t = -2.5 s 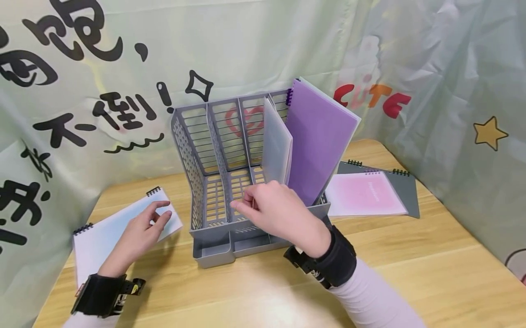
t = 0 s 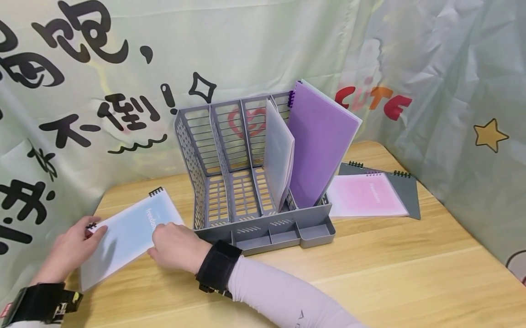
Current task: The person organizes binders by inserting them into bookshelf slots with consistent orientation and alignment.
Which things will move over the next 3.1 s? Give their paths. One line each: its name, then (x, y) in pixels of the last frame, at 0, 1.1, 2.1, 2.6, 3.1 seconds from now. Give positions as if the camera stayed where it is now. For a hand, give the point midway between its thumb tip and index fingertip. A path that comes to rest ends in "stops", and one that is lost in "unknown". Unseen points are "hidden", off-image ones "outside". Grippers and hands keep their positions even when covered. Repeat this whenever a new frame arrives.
left hand: (104, 224) (92, 229) stops
right hand: (159, 253) (159, 253) (168, 243) stops

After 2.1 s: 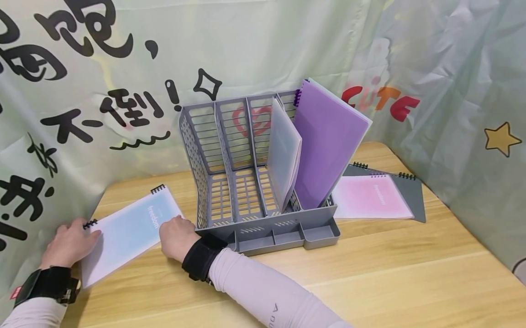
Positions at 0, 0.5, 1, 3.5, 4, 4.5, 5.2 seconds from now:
light blue spiral notebook: (128, 235) (128, 235) (129, 235) (125, 238) (123, 238) (122, 240) (117, 244)
right hand: (170, 242) (171, 245) (172, 245) (174, 224) (173, 222) (174, 224) (169, 213)

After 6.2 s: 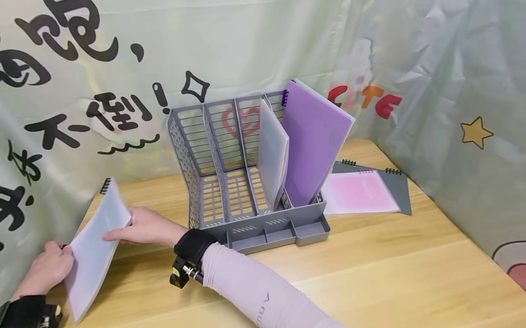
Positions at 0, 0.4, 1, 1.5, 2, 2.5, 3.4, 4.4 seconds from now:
light blue spiral notebook: (97, 247) (99, 244) (107, 239) (111, 234) (117, 229) (125, 219) (147, 210) (171, 203)
left hand: (60, 253) (66, 250) (75, 246) (83, 240) (93, 237) (103, 231) (115, 226) (133, 219)
right hand: (110, 235) (112, 236) (123, 236) (127, 236) (128, 230) (138, 221) (164, 215) (185, 203)

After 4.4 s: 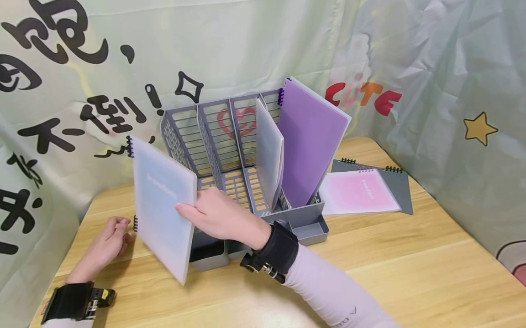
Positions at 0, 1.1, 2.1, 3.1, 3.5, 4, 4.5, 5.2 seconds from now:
light blue spiral notebook: (163, 207) (191, 198) (208, 189) (226, 180) (231, 178) (240, 175) (249, 172) (262, 166)
left hand: (129, 223) (149, 213) (165, 210) (179, 207) (183, 205) (185, 205) unknown
right hand: (178, 206) (204, 199) (220, 194) (239, 187) (244, 185) (253, 182) (260, 178) (273, 171)

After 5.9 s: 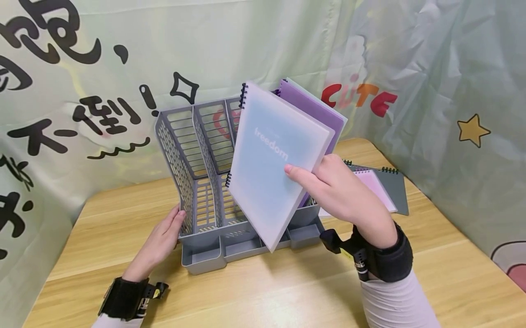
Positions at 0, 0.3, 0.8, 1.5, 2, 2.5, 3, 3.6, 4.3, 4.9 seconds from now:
light blue spiral notebook: (275, 162) (282, 161) (288, 154) (280, 143) (274, 138) (265, 149) (260, 157) (259, 160) (262, 159) (263, 157)
right hand: (286, 167) (292, 164) (296, 159) (293, 158) (296, 166) (283, 172) (277, 177) (274, 178) (274, 187) (282, 177)

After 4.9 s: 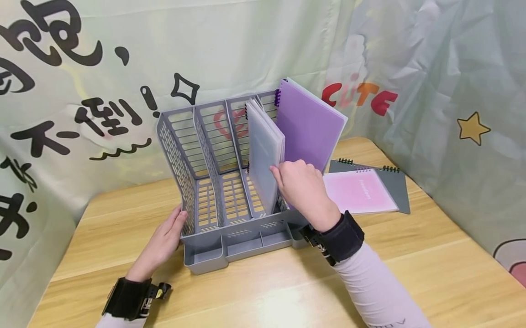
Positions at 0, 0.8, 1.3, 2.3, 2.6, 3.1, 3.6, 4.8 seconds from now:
right hand: (283, 177) (281, 179) (281, 180) (280, 183) (285, 184) (303, 184) (328, 187) (366, 188)

